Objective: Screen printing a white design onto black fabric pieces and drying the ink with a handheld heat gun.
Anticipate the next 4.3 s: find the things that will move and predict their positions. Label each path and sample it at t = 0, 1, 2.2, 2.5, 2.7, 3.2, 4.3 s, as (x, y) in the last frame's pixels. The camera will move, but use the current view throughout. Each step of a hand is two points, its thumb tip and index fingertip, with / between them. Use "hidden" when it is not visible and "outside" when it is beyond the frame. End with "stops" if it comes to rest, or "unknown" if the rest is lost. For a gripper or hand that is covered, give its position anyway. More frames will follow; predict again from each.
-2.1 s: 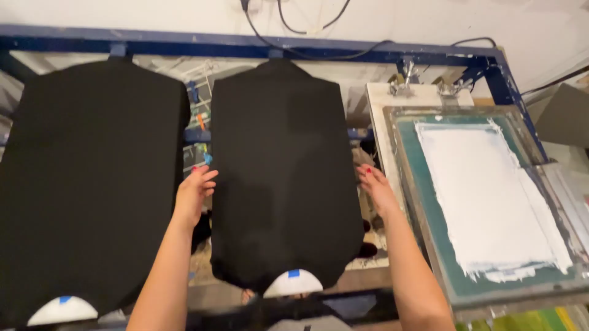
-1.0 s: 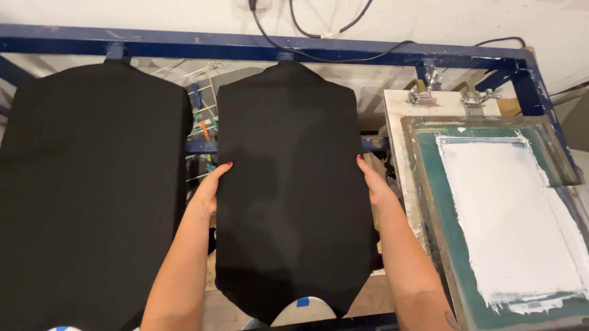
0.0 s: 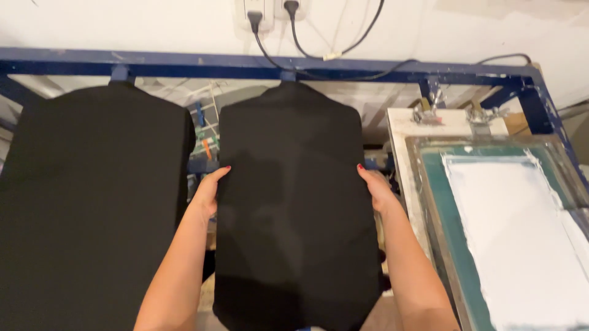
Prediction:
left hand: (235, 165)/(237, 170) (230, 146)/(215, 139) (251, 306)/(248, 308) (250, 312)/(248, 322) (250, 309)/(247, 319) (247, 318)/outside (291, 129)/(277, 105)
right hand: (350, 162)/(352, 168) (369, 155)/(370, 150) (354, 291)/(353, 301) (356, 304)/(356, 314) (363, 280)/(358, 292) (380, 258)/(374, 254) (305, 119)/(317, 96)

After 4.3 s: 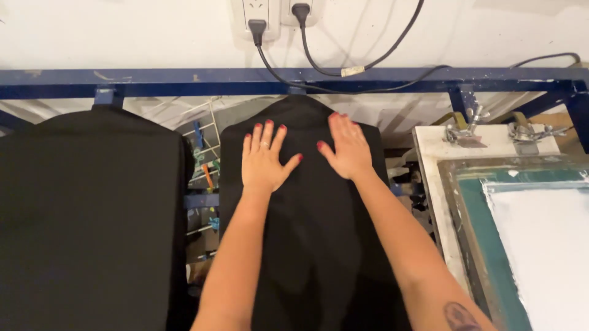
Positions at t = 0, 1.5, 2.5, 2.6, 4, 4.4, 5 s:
green printing screen with white ink: (538, 257) (538, 257) (538, 257) (538, 257) (538, 257) (538, 257) (542, 279)
left hand: (301, 157)/(283, 127) (305, 205)/(295, 171) outside outside outside outside (468, 328)/(449, 315)
right hand: (317, 143)/(330, 115) (313, 148)/(328, 123) outside outside outside outside outside

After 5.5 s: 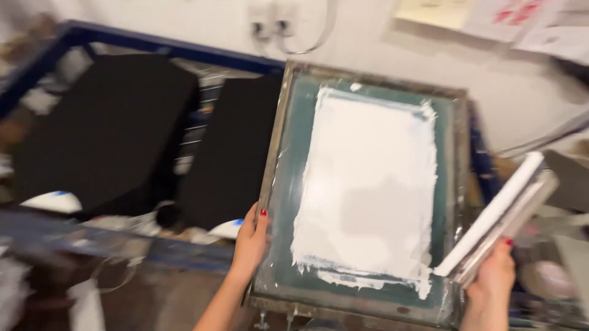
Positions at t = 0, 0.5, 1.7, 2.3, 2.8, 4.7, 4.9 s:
green printing screen with white ink: (366, 188) (330, 183) (125, 111) (126, 134) (123, 139) (134, 142) (134, 142)
metal squeegee: (497, 219) (440, 251) (214, 146) (206, 152) (188, 151) (166, 82) (171, 85)
left hand: (262, 212)/(263, 203) (219, 215)/(226, 210) (17, 144)/(39, 146) (39, 151)/(53, 156) (55, 155)/(64, 160) unknown
right hand: (506, 238)/(486, 240) (461, 250)/(446, 244) (213, 167)/(228, 166) (206, 163)/(215, 168) (189, 157)/(205, 165) (164, 89)/(186, 86) (166, 92)/(188, 88)

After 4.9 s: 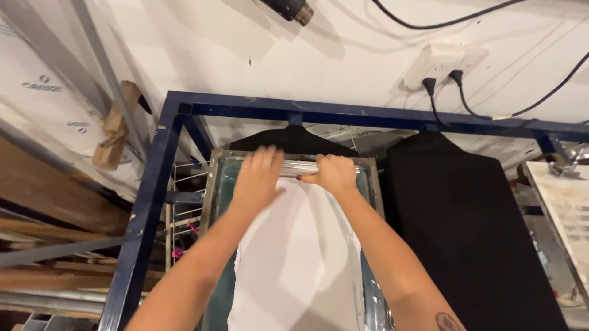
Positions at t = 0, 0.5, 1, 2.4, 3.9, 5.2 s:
green printing screen with white ink: (296, 262) (296, 262) (296, 262) (296, 262) (496, 285) (485, 291)
metal squeegee: (302, 168) (308, 189) (308, 243) (354, 283) outside (480, 183)
left hand: (283, 192)/(279, 169) (274, 195)/(271, 189) (270, 248)/(266, 243) (187, 304)/(174, 291) outside outside
right hand: (301, 180)/(320, 167) (305, 201)/(327, 186) (302, 256)/(329, 242) (361, 299)/(376, 287) outside (482, 194)/(492, 179)

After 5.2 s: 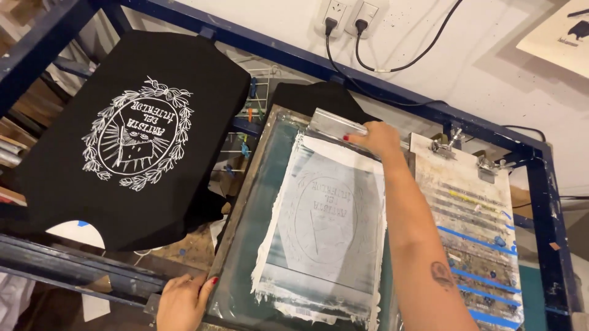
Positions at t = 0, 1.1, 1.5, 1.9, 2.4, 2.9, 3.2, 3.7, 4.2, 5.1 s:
green printing screen with white ink: (322, 225) (324, 223) (322, 225) (321, 229) (324, 226) (346, 175) (351, 171) (338, 178) (312, 192) (308, 198)
metal squeegee: (350, 129) (315, 294) (413, 248) (424, 251) (417, 253) (472, 220) (466, 236) (438, 232) (399, 230) (354, 119)
left hand: (211, 281)/(207, 276) (210, 268)/(208, 254) (205, 247)/(213, 224) (231, 224)/(218, 217) (230, 220)/(227, 225) (203, 174)/(234, 178) (203, 187)/(227, 181) (216, 193)/(221, 193) (216, 196)/(218, 198) outside/(269, 292)
right hand: (345, 137)/(364, 131) (315, 306)/(341, 296) (424, 248)/(441, 263) (430, 251)/(431, 255) (431, 252)/(416, 261) (508, 253)/(469, 235) (497, 257)/(479, 227) (457, 248)/(436, 237) (420, 235)/(402, 239) (364, 132)/(377, 120)

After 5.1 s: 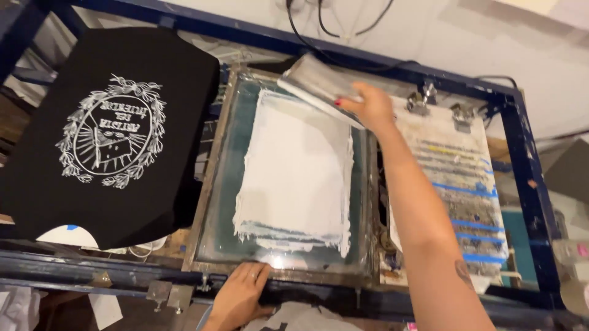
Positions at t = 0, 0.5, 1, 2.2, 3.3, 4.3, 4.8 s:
green printing screen with white ink: (294, 175) (294, 170) (294, 170) (294, 170) (294, 170) (392, 188) (475, 222)
metal squeegee: (327, 90) (308, 112) (304, 91) (304, 157) (330, 186) (485, 205) (552, 239)
right hand: (338, 101)/(349, 88) (309, 121)/(316, 114) (304, 102)/(324, 97) (292, 163)/(319, 154) (345, 196)/(359, 199) (507, 208)/(486, 211) (578, 241)/(552, 243)

